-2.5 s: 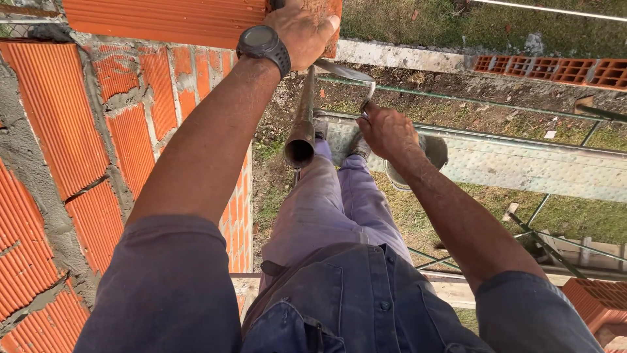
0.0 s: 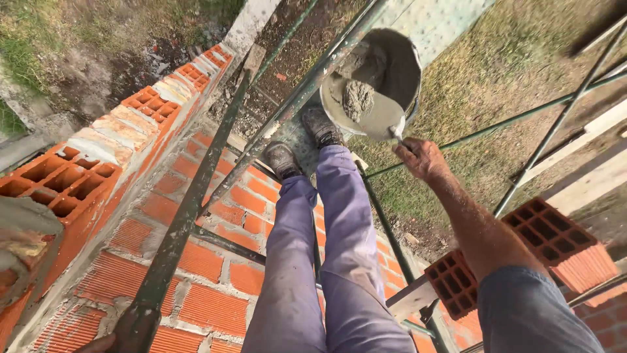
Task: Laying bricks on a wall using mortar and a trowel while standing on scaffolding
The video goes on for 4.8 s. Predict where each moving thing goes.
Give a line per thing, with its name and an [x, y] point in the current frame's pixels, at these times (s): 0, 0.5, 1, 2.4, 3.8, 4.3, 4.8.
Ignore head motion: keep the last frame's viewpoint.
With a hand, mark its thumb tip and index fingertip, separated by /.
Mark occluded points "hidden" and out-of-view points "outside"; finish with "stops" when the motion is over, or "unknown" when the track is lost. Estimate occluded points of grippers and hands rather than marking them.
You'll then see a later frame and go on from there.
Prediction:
steel trowel with wooden handle: [377, 114] [251, 236] outside outside outside outside outside
right hand: [393, 148]/[398, 159] [313, 278]/[345, 284] outside outside outside outside outside

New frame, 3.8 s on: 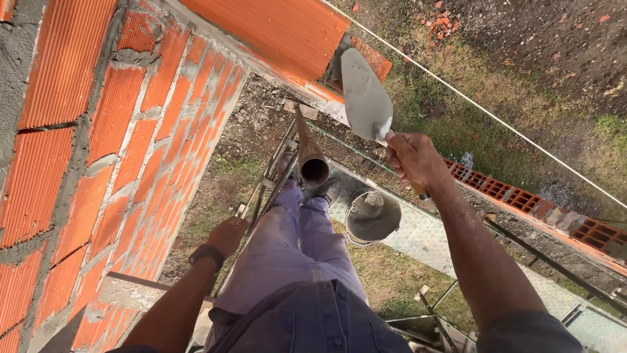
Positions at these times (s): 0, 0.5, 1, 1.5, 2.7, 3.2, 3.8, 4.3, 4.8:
steel trowel with wooden handle: [367, 100] [374, 107] [370, 91] [360, 103] [380, 233] [368, 206] [385, 228] [405, 184] [309, 191]
left hand: [253, 219]/[246, 224] [256, 222]/[250, 228] [261, 220]/[253, 226] [282, 182]/[282, 177] [334, 148]/[326, 155] unknown
right hand: [391, 137]/[388, 158] [398, 134]/[407, 152] [389, 125]/[395, 133] [379, 134]/[387, 145] [374, 251]/[368, 255] [360, 216]/[358, 220] [378, 248]/[372, 253] [413, 229]/[422, 224] [358, 217]/[363, 215]

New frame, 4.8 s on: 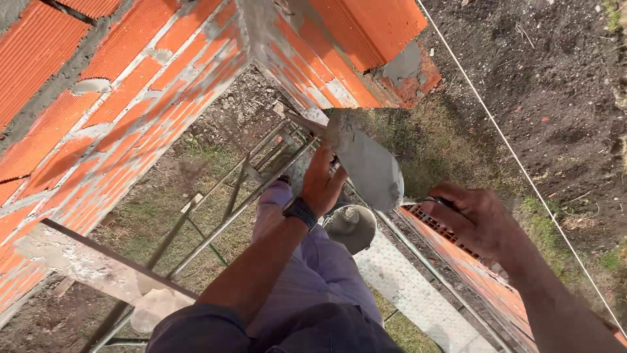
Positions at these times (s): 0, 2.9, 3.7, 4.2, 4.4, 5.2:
steel trowel with wooden handle: [372, 172] [358, 238] [370, 117] [390, 107] [397, 96] [345, 105]
left hand: [342, 166]/[344, 145] [360, 139]/[361, 138] [376, 119]/[376, 116] [376, 116]/[377, 114] [375, 115]/[374, 113] [372, 118]/[369, 116]
right hand: [428, 206]/[425, 208] [360, 251]/[353, 258] [365, 140]/[366, 157] [379, 127]/[378, 142] [393, 128]/[390, 145] [366, 139]/[368, 149]

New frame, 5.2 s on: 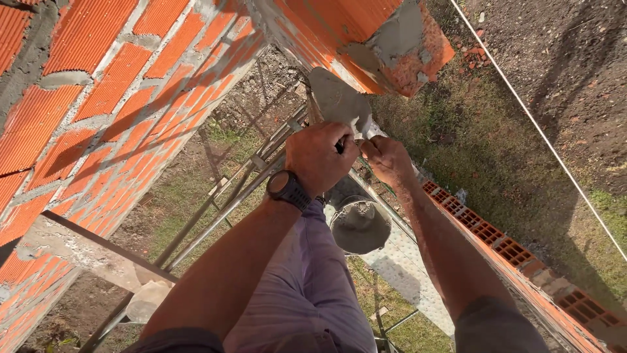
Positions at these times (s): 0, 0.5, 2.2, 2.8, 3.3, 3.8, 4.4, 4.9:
steel trowel with wooden handle: [343, 103] [347, 75] [370, 229] [365, 238] [362, 224] [380, 251] [451, 192] [517, 97]
right hand: [368, 145]/[372, 156] [371, 119]/[372, 134] [352, 242]/[353, 243] [355, 247]/[353, 251] [353, 235]/[347, 239] [369, 266]/[357, 266] [436, 251]/[424, 252] [492, 173]/[498, 151]

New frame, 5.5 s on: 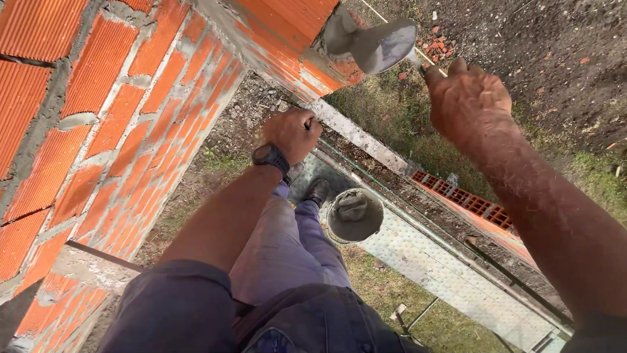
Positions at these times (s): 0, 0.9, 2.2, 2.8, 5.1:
steel trowel with wooden handle: [385, 47] [380, 40] [402, 71] [386, 114] outside
left hand: [313, 121]/[313, 129] [311, 121]/[312, 128] [316, 120]/[315, 121] [315, 116]/[316, 114] unknown
right hand: [445, 94]/[436, 76] [437, 90]/[421, 64] [411, 130]/[415, 114] [401, 161]/[394, 166] outside

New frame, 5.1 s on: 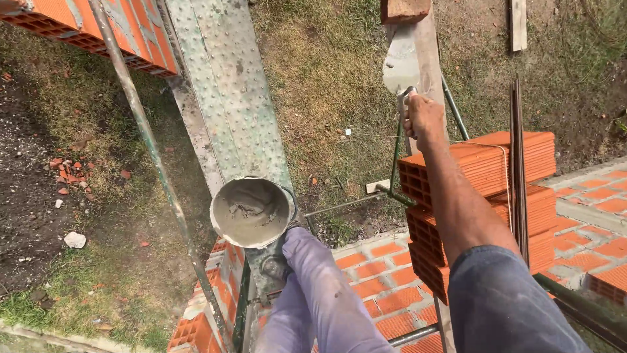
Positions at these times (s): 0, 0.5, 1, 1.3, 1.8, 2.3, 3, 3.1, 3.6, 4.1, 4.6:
steel trowel with wooden handle: [402, 65] [400, 16] [378, 104] [300, 270] outside outside outside outside outside outside outside
solid reddish-brown half brick: [405, 10] outside [358, 30] [228, 225] outside outside outside outside outside outside outside
right hand: [413, 99]/[406, 106] [404, 47]/[402, 61] [405, 160]/[402, 169] [384, 332]/[391, 327] outside outside outside outside outside outside outside

